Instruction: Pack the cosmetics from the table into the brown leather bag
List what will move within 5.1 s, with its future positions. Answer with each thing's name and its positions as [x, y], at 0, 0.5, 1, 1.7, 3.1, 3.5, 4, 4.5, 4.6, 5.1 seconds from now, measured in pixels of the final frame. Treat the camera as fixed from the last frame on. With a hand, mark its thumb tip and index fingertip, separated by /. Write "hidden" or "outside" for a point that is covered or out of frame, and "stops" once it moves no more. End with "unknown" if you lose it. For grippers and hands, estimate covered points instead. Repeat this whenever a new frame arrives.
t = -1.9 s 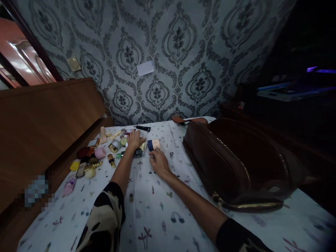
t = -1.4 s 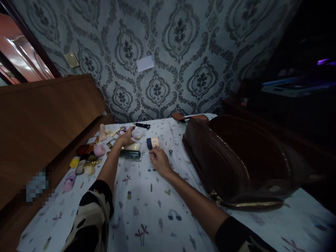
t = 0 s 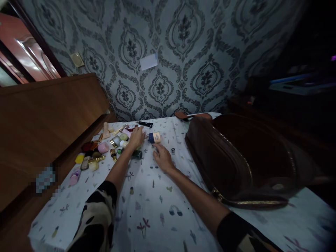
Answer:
round pink powder jar: [145, 134] [148, 136] [146, 136] [150, 146] [153, 175] [157, 194] [157, 195] [157, 195] [157, 195] [160, 191]
left hand: [144, 133]/[144, 128] [147, 136]/[144, 135] [140, 144]/[141, 136] [149, 136]/[145, 141] [140, 157]/[144, 159] [146, 172]/[151, 174] [147, 173]/[153, 175] [149, 180]/[153, 174] [150, 184]/[155, 177] [162, 206]/[166, 185]
right hand: [154, 152]/[150, 145] [154, 153]/[150, 143] [154, 152]/[150, 144] [155, 151]/[151, 143] [156, 152]/[152, 155] [163, 172]/[158, 172] [151, 211]/[150, 180] [155, 212]/[154, 168] [157, 212]/[156, 166] [156, 192]/[161, 162]

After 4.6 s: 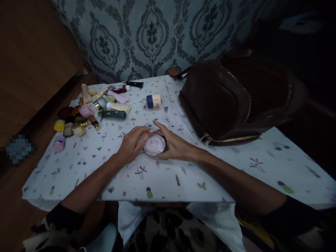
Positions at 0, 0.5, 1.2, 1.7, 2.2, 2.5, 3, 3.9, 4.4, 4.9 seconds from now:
round pink powder jar: [154, 145] [158, 141] [152, 142] [158, 135] [163, 134] [162, 134] [160, 131] [159, 132] [168, 136] [168, 136]
left hand: [148, 135]/[152, 130] [160, 152]/[164, 133] [147, 128]/[155, 128] [167, 152]/[160, 121] [171, 144]/[168, 119] [170, 150]/[163, 118] [165, 144]/[157, 114] [167, 144]/[155, 118] [176, 154]/[173, 124] [175, 144]/[171, 126]
right hand: [154, 159]/[151, 121] [154, 142]/[156, 117] [157, 127]/[148, 146] [163, 118]/[151, 135] [170, 114]/[154, 130] [170, 115]/[153, 128] [164, 123]/[161, 117] [165, 120]/[156, 122] [171, 115]/[159, 133] unknown

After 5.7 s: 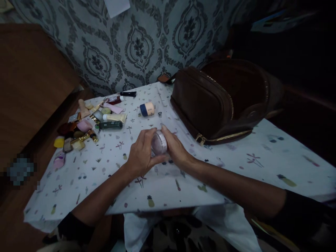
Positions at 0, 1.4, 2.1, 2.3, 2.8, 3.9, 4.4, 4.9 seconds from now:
round pink powder jar: [160, 143] [156, 141] [153, 140] [153, 141] [150, 139] [150, 141] [152, 142] [153, 143]
left hand: [168, 155]/[156, 127] [150, 133]/[150, 130] [163, 149]/[151, 130] [164, 150]/[152, 131] [162, 149]/[150, 131] [162, 155]/[150, 128] [162, 154]/[151, 127] [165, 157]/[155, 128]
right hand: [160, 124]/[157, 139] [156, 127]/[151, 134] [155, 128]/[155, 140] [155, 128]/[152, 138] [150, 135]/[146, 131] [152, 130]/[147, 136] [152, 130]/[149, 139] [153, 129]/[147, 140]

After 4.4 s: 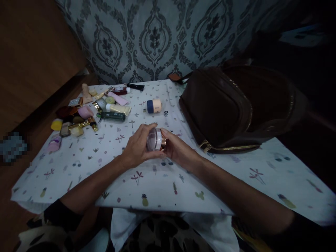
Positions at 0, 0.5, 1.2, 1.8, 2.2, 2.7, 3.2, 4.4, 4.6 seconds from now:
left hand: [165, 154]/[157, 125] [168, 158]/[162, 126] [158, 138]/[160, 134] [152, 129]/[155, 128] [164, 148]/[157, 126] [160, 139]/[162, 129] [160, 142]/[155, 127] [165, 147]/[157, 130] [155, 133]/[157, 134]
right hand: [159, 127]/[154, 136] [159, 127]/[151, 137] [155, 134]/[152, 136] [157, 131]/[153, 134] [159, 129]/[153, 132] [160, 127]/[150, 133] [158, 128]/[150, 136] [159, 129]/[146, 137] [158, 129]/[144, 139]

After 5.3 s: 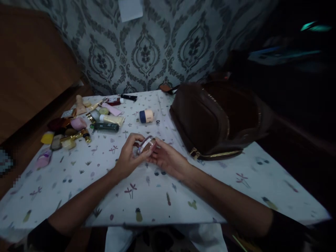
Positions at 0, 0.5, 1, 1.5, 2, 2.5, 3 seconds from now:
round pink powder jar: [147, 147] [151, 153] [164, 139] [249, 67] [227, 93] [226, 107] [218, 113]
left hand: [150, 150]/[144, 143] [156, 163]/[148, 139] [165, 148]/[162, 123] [240, 51]/[230, 50] [225, 81]/[212, 92] [190, 108]/[193, 109] [187, 111]/[190, 104]
right hand: [152, 137]/[147, 144] [147, 150]/[146, 138] [163, 143]/[162, 135] [257, 70]/[255, 54] [236, 90]/[230, 79] [230, 105]/[225, 99] [219, 117]/[212, 112]

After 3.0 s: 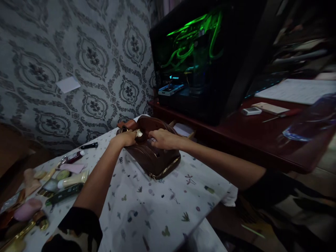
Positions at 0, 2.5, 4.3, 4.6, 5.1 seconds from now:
round pink powder jar: [152, 139] [143, 131] [134, 136] [134, 136] hidden
left hand: [136, 144]/[137, 136] [144, 132]/[141, 129] outside [76, 194]/[85, 188] [76, 195]/[83, 190]
right hand: [153, 143]/[150, 139] [146, 136]/[145, 135] [116, 176]/[112, 176] [106, 168]/[106, 153] [101, 166]/[105, 154]

